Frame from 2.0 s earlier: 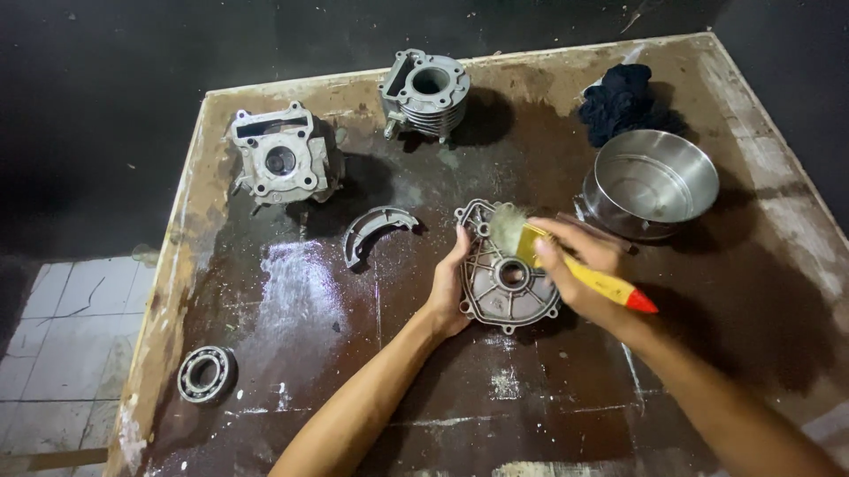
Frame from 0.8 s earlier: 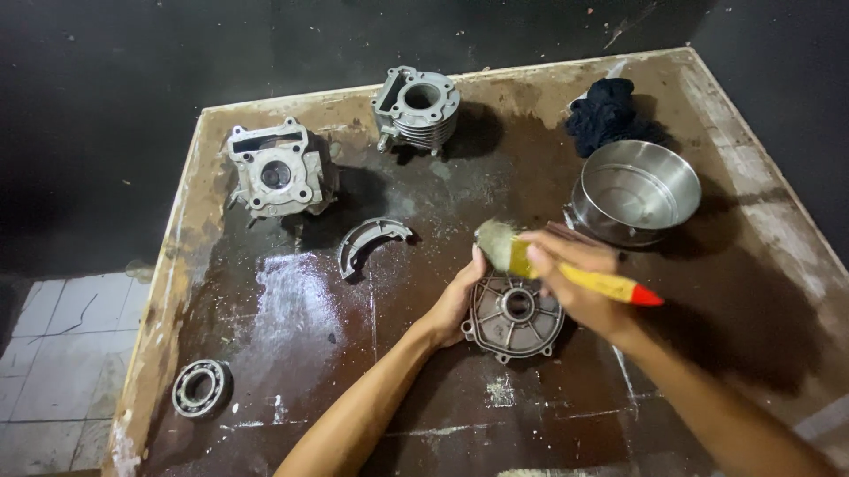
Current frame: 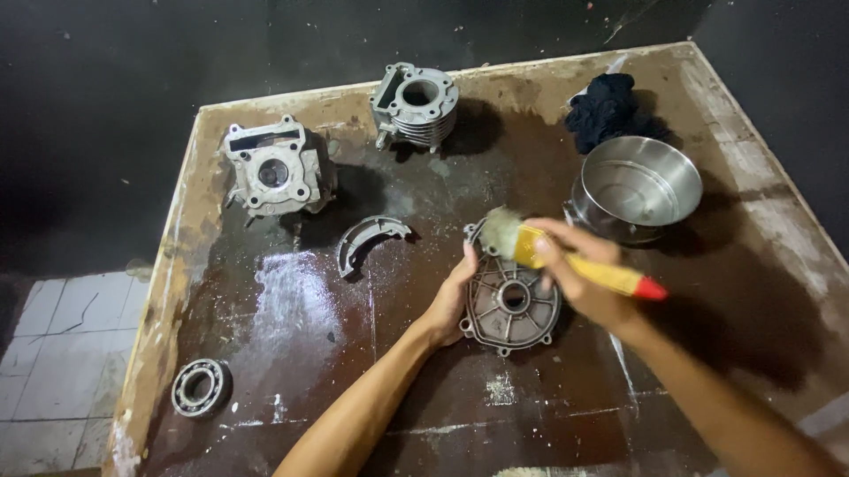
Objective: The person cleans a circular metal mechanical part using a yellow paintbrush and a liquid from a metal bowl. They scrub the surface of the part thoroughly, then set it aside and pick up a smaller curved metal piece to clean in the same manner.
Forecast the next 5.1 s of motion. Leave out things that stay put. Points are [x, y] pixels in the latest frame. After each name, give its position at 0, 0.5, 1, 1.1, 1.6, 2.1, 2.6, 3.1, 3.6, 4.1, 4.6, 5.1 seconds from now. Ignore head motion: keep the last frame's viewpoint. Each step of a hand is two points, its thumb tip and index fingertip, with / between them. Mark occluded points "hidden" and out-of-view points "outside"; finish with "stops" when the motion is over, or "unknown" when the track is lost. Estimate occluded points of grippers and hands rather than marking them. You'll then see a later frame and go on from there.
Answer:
ribbed round metal engine cover: [511, 289] [507, 289] [495, 272] [483, 264] [478, 259] [470, 263] [483, 249] [497, 262] [501, 270] [498, 263] [508, 272] [506, 274]
yellow paintbrush with red tip: [573, 262] [556, 283] [539, 295] [542, 293] [556, 272] [680, 162] [650, 167] [557, 244] [565, 262] [569, 247] [581, 249] [586, 249]
left hand: [466, 245]/[507, 250] [464, 242]/[507, 249] [438, 234]/[481, 246] [423, 227]/[485, 236] [424, 226]/[471, 226] [432, 226]/[464, 225] [433, 222]/[468, 218] [448, 223]/[488, 230] [461, 237]/[482, 236] [447, 222]/[482, 221] [461, 229]/[492, 228] [464, 233]/[490, 229]
right hand: [547, 238]/[536, 222] [529, 259]/[516, 243] [510, 276]/[497, 256] [508, 273]/[495, 254] [523, 256]/[511, 241] [663, 156]/[671, 156] [627, 148]/[627, 151] [527, 232]/[513, 227] [534, 249]/[518, 237] [544, 220]/[539, 203] [554, 220]/[545, 207] [557, 221]/[544, 210]

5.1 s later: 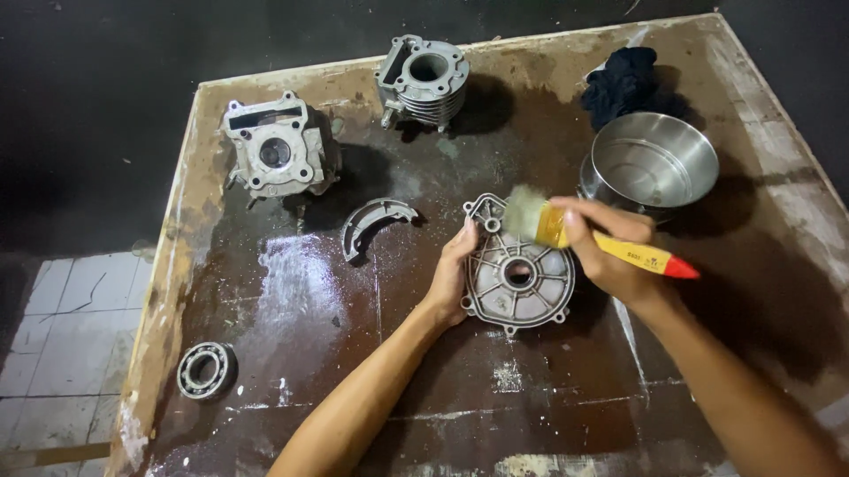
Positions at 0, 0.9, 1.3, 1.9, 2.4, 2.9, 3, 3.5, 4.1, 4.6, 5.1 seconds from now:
ribbed round metal engine cover: [515, 265] [509, 261] [514, 263] [511, 259] [507, 252] [505, 250] [507, 255] [513, 253] [530, 261] [527, 251] [517, 237]
yellow paintbrush with red tip: [600, 241] [564, 267] [574, 260] [577, 257] [569, 260] [562, 262] [561, 268] [570, 252] [587, 241] stops
left hand: [471, 222]/[498, 218] [461, 214]/[496, 214] [468, 222]/[495, 218] [462, 214]/[498, 215] [457, 213]/[493, 216] [457, 211]/[495, 217] [459, 215]/[498, 220] [456, 212]/[500, 217] [515, 274]/[502, 215] [513, 258]/[509, 234] [478, 227]/[500, 224]
right hand: [569, 211]/[556, 199] [533, 248]/[523, 230] [543, 234]/[534, 218] [548, 228]/[540, 214] [536, 238]/[527, 223] [525, 249]/[517, 230] [523, 255]/[511, 248] [535, 234]/[528, 218] [554, 219]/[549, 200] [563, 212]/[557, 193] [557, 211]/[550, 195]

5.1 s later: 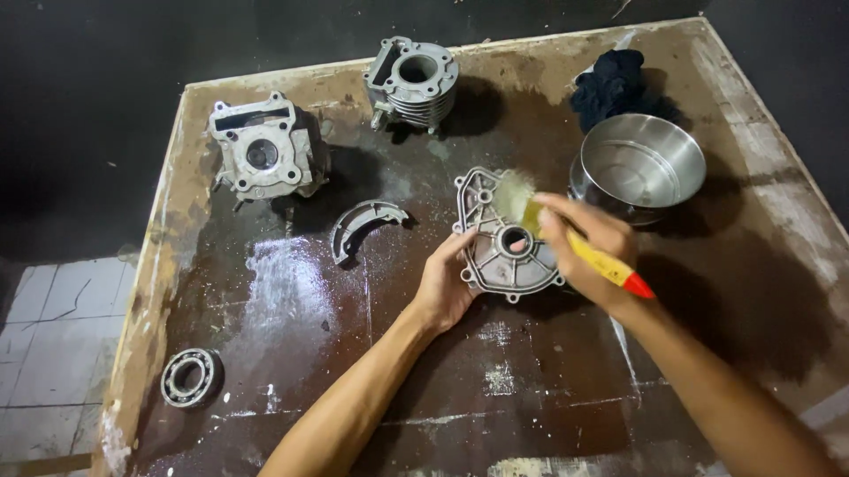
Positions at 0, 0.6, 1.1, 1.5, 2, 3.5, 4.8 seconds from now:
ribbed round metal engine cover: [508, 237] [503, 249] [493, 246] [489, 246] [463, 230] [513, 271] [516, 285]
left hand: [469, 227]/[492, 224] [438, 213]/[509, 223] [425, 216]/[492, 212] [422, 215]/[486, 211] [391, 218]/[445, 198] [457, 219]/[514, 234] [467, 224]/[521, 247]
right hand: [548, 211]/[540, 195] [550, 209]/[545, 192] [540, 222]/[532, 208] [539, 228]/[527, 211] [554, 212]/[544, 201] [546, 214]/[538, 198] [535, 237]/[525, 222]

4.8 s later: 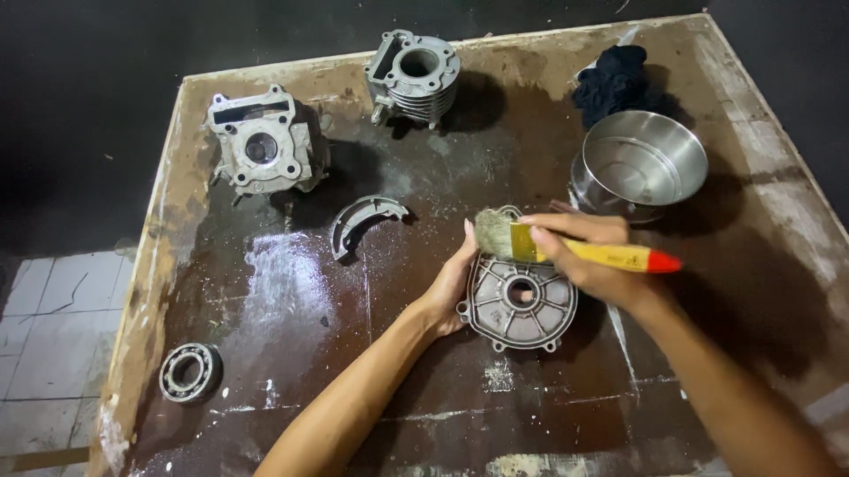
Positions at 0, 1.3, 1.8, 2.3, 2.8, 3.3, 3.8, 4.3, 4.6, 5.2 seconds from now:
ribbed round metal engine cover: [517, 282] [512, 257] [508, 253] [505, 245] [485, 239] [499, 238] [509, 250] [513, 252] [517, 256] [521, 263]
yellow paintbrush with red tip: [577, 249] [561, 255] [560, 258] [702, 182] [653, 137] [635, 153] [569, 240] [570, 242] [579, 239] [589, 226]
left hand: [468, 221]/[523, 244] [456, 218]/[508, 233] [448, 217]/[505, 226] [447, 207]/[498, 213] [431, 204]/[474, 212] [439, 203]/[490, 205] [448, 209]/[505, 219] [454, 210]/[510, 225] [459, 210]/[513, 231] [466, 212]/[518, 231]
right hand: [537, 233]/[527, 218] [532, 223]/[525, 212] [526, 241]/[519, 224] [658, 150]/[661, 124] [643, 134]/[653, 139] [605, 139]/[597, 139] [539, 212]/[536, 200] [532, 224]/[521, 213] [540, 218]/[532, 212] [547, 211]/[534, 203]

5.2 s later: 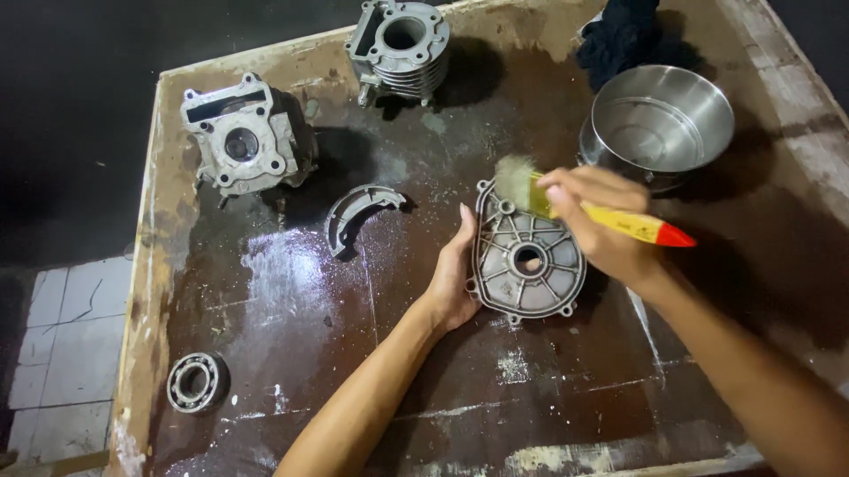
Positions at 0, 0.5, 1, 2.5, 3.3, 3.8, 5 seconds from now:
ribbed round metal engine cover: [524, 253] [522, 250] [512, 238] [516, 241] [516, 245] [517, 244] [523, 249]
yellow paintbrush with red tip: [593, 212] [574, 239] [588, 208] [592, 206] [603, 198] [606, 200] [579, 224]
left hand: [462, 204]/[520, 219] [455, 205]/[515, 214] [439, 201]/[502, 203] [442, 203]/[505, 208] [447, 206]/[510, 215] [448, 205]/[508, 212] [459, 207]/[519, 223]
right hand: [546, 200]/[532, 192] [534, 223]/[517, 212] [559, 186]/[540, 177] [546, 201]/[532, 195] [574, 173]/[555, 165] [568, 182]/[551, 174] [553, 195]/[544, 182]

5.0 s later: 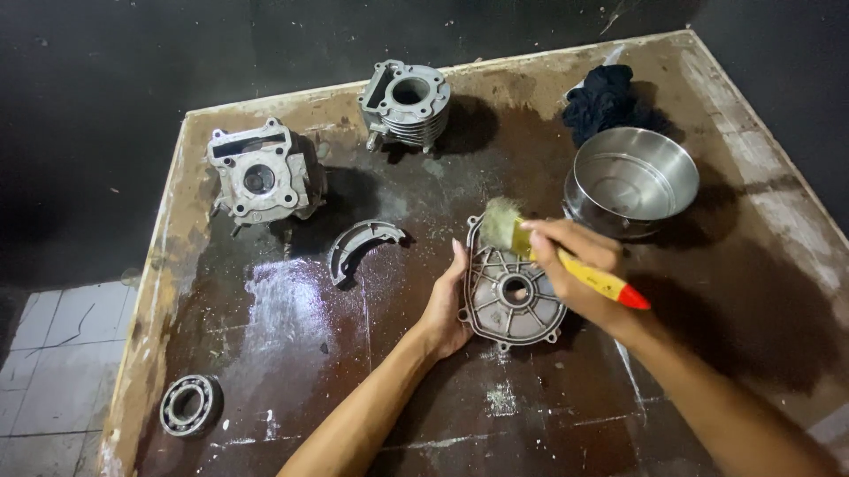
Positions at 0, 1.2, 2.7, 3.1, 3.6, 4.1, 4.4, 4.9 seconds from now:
ribbed round metal engine cover: [512, 282] [500, 272] [500, 271] [481, 257] [506, 270] [516, 281] [517, 286] [512, 279]
yellow paintbrush with red tip: [564, 261] [580, 245] [556, 277] [562, 270] [565, 267] [581, 247] [589, 243] [593, 245]
left hand: [454, 240]/[509, 258] [436, 237]/[494, 244] [437, 236]/[496, 254] [418, 234]/[476, 232] [442, 235]/[500, 249] [460, 240]/[513, 253] [463, 244]/[513, 255] [449, 241]/[503, 246]
right hand: [541, 233]/[533, 221] [552, 222]/[540, 215] [525, 259]/[515, 246] [519, 278]/[505, 272] [532, 252]/[522, 244] [548, 226]/[541, 218] [559, 217]/[550, 205] [560, 219]/[551, 207]

